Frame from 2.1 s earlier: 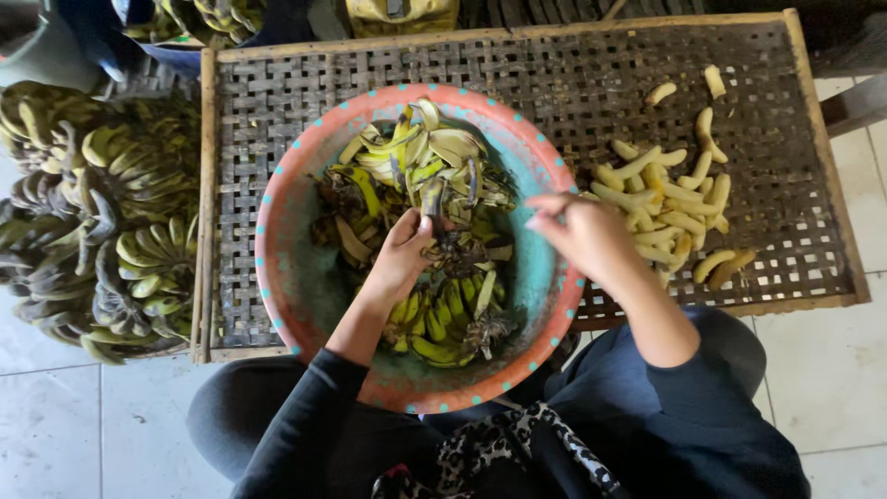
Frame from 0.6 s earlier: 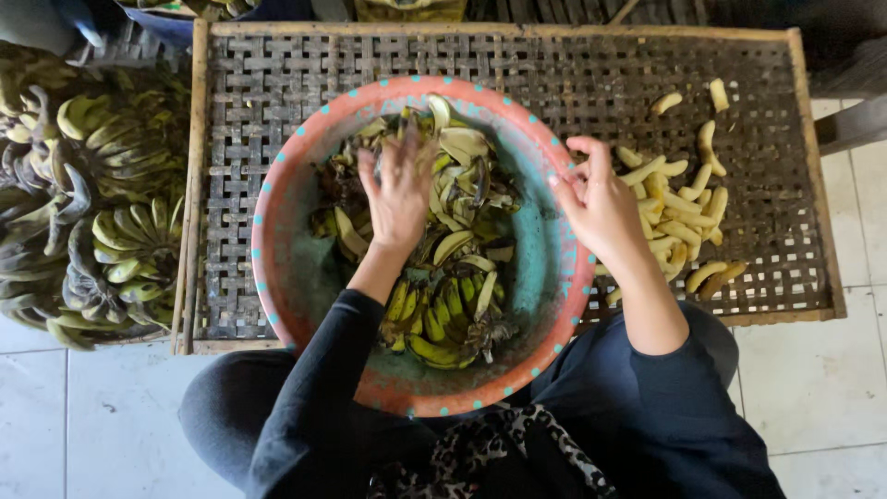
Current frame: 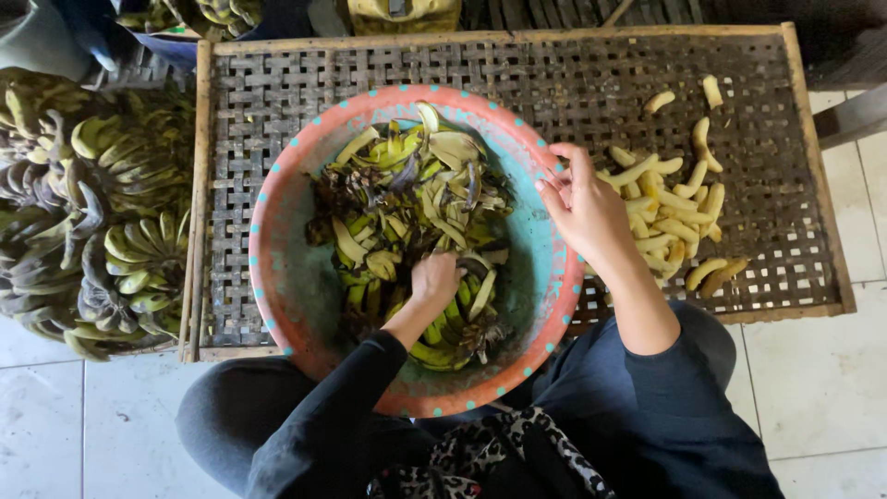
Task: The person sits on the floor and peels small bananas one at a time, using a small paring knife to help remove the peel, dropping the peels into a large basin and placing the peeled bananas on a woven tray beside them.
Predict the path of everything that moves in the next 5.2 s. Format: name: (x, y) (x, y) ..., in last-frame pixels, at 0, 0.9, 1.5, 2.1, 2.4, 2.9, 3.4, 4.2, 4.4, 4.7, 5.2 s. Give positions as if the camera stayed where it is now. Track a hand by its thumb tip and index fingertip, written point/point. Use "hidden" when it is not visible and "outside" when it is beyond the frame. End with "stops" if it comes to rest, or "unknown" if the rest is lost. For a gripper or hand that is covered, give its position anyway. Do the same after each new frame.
paring knife with turquoise handle: hidden hidden hidden (545, 262) (548, 261) hidden hidden hidden hidden (499, 179) (473, 220)
blackened small banana: hidden (429, 220) (377, 164) (377, 147) stops
small green banana: (434, 356) (434, 356) (434, 356) (434, 356) (445, 363) (485, 316) (451, 249) (430, 239) (415, 237) (365, 228) (385, 204)
left hand: (466, 269)/(454, 262) (432, 228)/(441, 228) (389, 198)/(393, 170) (448, 323)/(427, 308) (451, 334)/(433, 309) (492, 331)/(491, 297) (450, 259)/(455, 237) (442, 255)/(419, 223) (411, 244)/(419, 216) (396, 235)/(372, 211) (385, 205)/(384, 194)
right hand: (539, 184)/(557, 151) (453, 261)/(462, 240) (494, 214)/(504, 187) (489, 263)/(497, 250) (486, 258)/(493, 247) (495, 221)/(522, 203) (484, 248)/(473, 215) (433, 218)/(447, 219) (431, 226)/(439, 235) (503, 170)/(508, 196) (435, 227)/(446, 203)

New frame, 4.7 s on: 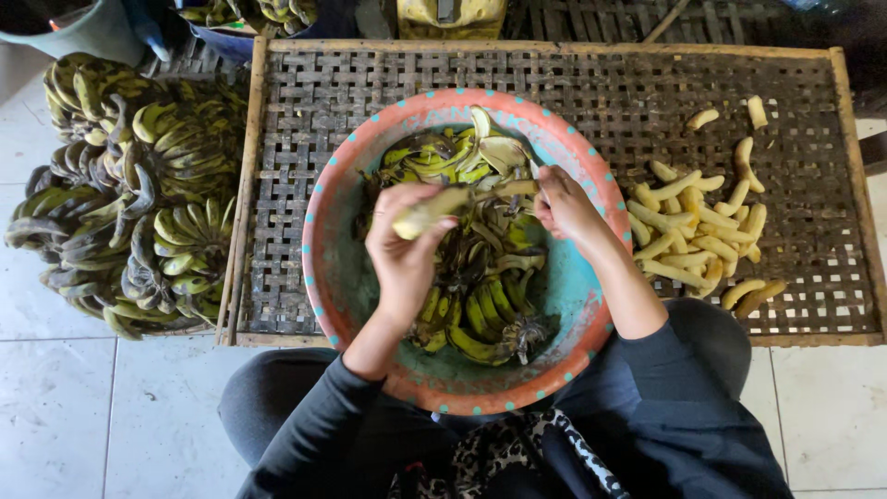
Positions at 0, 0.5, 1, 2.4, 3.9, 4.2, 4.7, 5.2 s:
paring knife with turquoise handle: (538, 180) (516, 215) (521, 235) (530, 209) (722, 180) hidden hidden hidden
small green banana: (431, 211) (441, 192) (463, 198) (484, 208) (688, 195) hidden hidden hidden
small green banana: hidden hidden hidden hidden hidden (482, 354) (519, 296) (458, 200)
green banana bunch with dark stalk: (500, 313) (500, 313) (500, 313) (500, 313) (500, 313) (500, 313) (476, 272) (418, 180)
green banana peel: hidden hidden (480, 218) (524, 177) (524, 177) (524, 177) (524, 177) hidden
left hand: (450, 222)/(432, 197) (434, 195)/(433, 185) (437, 196)/(458, 178) (496, 227)/(480, 211) (486, 389)/(477, 338) (466, 377)/(464, 326) (541, 315)/(534, 272) (474, 210)/(453, 193)
right hand: (543, 171)/(544, 197) (479, 219)/(491, 197) (493, 200)/(487, 207) (496, 217)/(493, 204) (693, 206)/(728, 195) (662, 169)/(680, 160) (524, 193)/(531, 176) (502, 180)/(501, 152)

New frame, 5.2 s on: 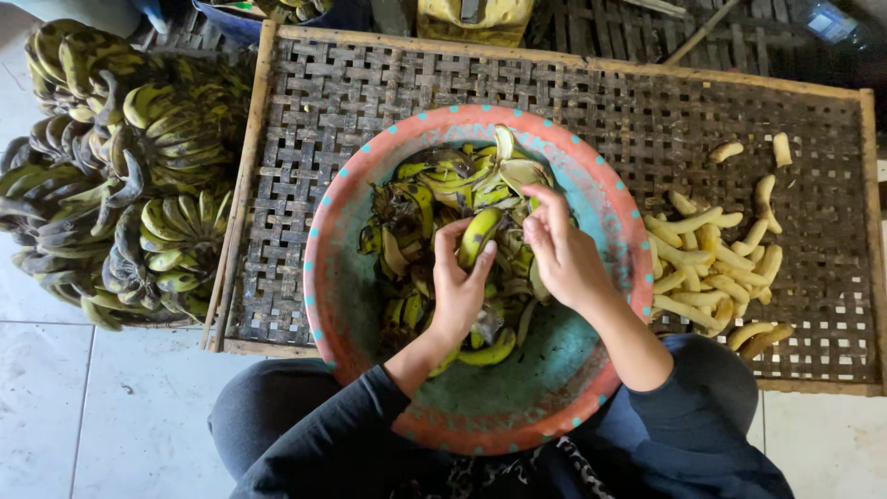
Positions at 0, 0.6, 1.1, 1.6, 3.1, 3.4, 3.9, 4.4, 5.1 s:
paring knife with turquoise handle: hidden hidden (511, 231) (580, 246) (525, 268) (594, 181) (604, 256) (784, 208) (595, 267)
small green banana: (478, 236) (496, 227) (483, 235) (367, 185) (446, 233) (446, 225) (542, 236) (665, 207) (665, 207)
green banana bunch with dark stalk: (488, 302) (488, 302) (488, 302) (488, 302) (488, 302) (488, 302) (488, 302) (489, 285) (500, 283)
green banana peel: hidden hidden hidden hidden (498, 213) (554, 164) (544, 198) stops
left hand: (495, 248)/(474, 227) (509, 242)/(489, 217) (485, 247)/(482, 221) (375, 194)/(337, 168) (431, 219)/(446, 222) (444, 211)/(453, 211) (472, 266)/(450, 220) (457, 291)/(490, 272) (504, 251)/(491, 226)
right hand: (529, 223)/(531, 192) (535, 210)/(518, 204) (518, 215)/(512, 229) (577, 177)/(567, 217) (519, 211)/(519, 218) (569, 170)/(579, 162) (571, 240)/(558, 231) (744, 209)/(758, 197) (516, 274)/(530, 218)

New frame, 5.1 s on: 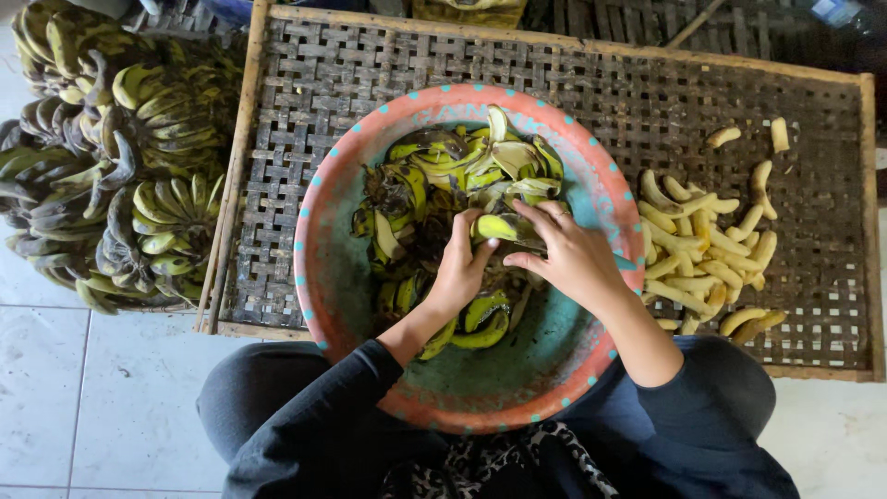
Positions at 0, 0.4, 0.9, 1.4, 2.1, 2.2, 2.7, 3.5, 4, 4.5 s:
paring knife with turquoise handle: (582, 255) (574, 262) (565, 271) (557, 278) (538, 253) (535, 249) (518, 226) (548, 219) (564, 214) (565, 192)
small green banana: (499, 229) (447, 198) (449, 199) (463, 219) (475, 240) (470, 242) (475, 209) (483, 199) (475, 222) (398, 172)
green banana bunch with dark stalk: (488, 270) (478, 263) (478, 271) (495, 278) (511, 321) (507, 309) (504, 282) stops
left hand: (494, 240)/(481, 214) (458, 210)/(444, 199) (466, 217)/(467, 213) (469, 226)/(497, 234) (500, 263)/(493, 256) (501, 254)/(489, 244) (467, 240)/(451, 214) (464, 224)/(456, 198) (464, 215)/(482, 192) (378, 162)/(395, 155)
right hand: (505, 262)/(518, 206) (483, 273)/(488, 243) (491, 295)/(498, 258) (530, 264)/(531, 262) (498, 329)/(523, 309) (499, 312)/(534, 309) (517, 228)/(518, 193) (485, 200)/(500, 192) (559, 155)/(556, 181) (550, 143)/(557, 130)

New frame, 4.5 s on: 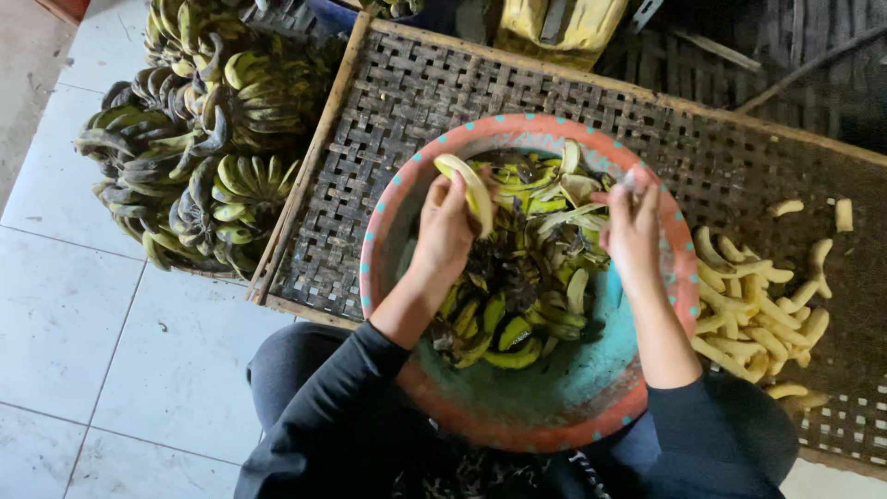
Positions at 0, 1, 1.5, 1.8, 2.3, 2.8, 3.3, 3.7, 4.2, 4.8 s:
paring knife with turquoise handle: (621, 236) (577, 263) (573, 268) (588, 267) (594, 275) (697, 269) (815, 262) (612, 328) (635, 308) (636, 303)
small green banana: (470, 190) (537, 217) (539, 235) (552, 224) (540, 232) (529, 233) (774, 278) (784, 321) stops
green banana bunch with dark stalk: (546, 308) (546, 308) (546, 308) (546, 308) (546, 308) (546, 308) (546, 308) (542, 310) (562, 280) (576, 268)
green banana peel: hidden hidden hidden (568, 244) (568, 244) (603, 190) stops
left hand: (452, 178)/(468, 174) (542, 233)/(545, 210) (545, 236)/(530, 211) (556, 242)/(550, 210) (557, 240)/(553, 214) (541, 241)/(539, 241) (528, 334)/(558, 309) (517, 306)/(527, 290) (536, 304)/(543, 274) (569, 297)/(568, 273)
right hand: (616, 188)/(622, 177) (554, 227)/(553, 226) (561, 227)/(555, 251) (584, 226)/(573, 234) (586, 235)/(582, 235) (555, 257)/(566, 236) (761, 278)/(804, 261) (558, 319)/(567, 297) (576, 316)/(587, 282) (586, 318)/(595, 275)

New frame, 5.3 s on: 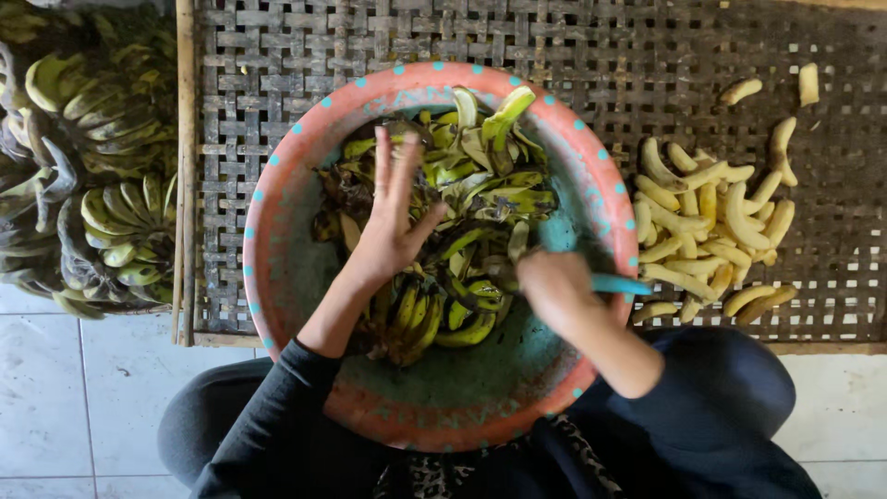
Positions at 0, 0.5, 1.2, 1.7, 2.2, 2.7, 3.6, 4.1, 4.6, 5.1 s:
paring knife with turquoise handle: (575, 280) (556, 289) (573, 264) (567, 274) (562, 284) (556, 294) (533, 252) (552, 256) (528, 251) (521, 272)
small dark-patched green banana: (474, 298) (476, 298) (505, 224) (494, 255) (498, 260) (476, 280) (479, 261) (405, 254) (465, 259) (475, 262)
green banana bunch with dark stalk: (437, 173) (448, 176) (462, 179) stops
left hand: (447, 206)/(414, 137) (448, 195)/(479, 151) (481, 256)/(485, 223) (495, 275)/(482, 234) (507, 292)/(495, 251) (455, 284)/(474, 266) (487, 265)/(482, 236) (405, 259)/(380, 233) (467, 258)/(465, 238) (468, 263)/(467, 251)
right hand: (528, 278)/(532, 283) (525, 303)/(527, 300) (520, 261)/(519, 240) (518, 267)/(518, 226) (523, 251)/(523, 248) (538, 226)/(521, 254) (480, 247)/(482, 229) (537, 206)/(529, 209) (482, 245)/(481, 225) (496, 227)/(491, 236)

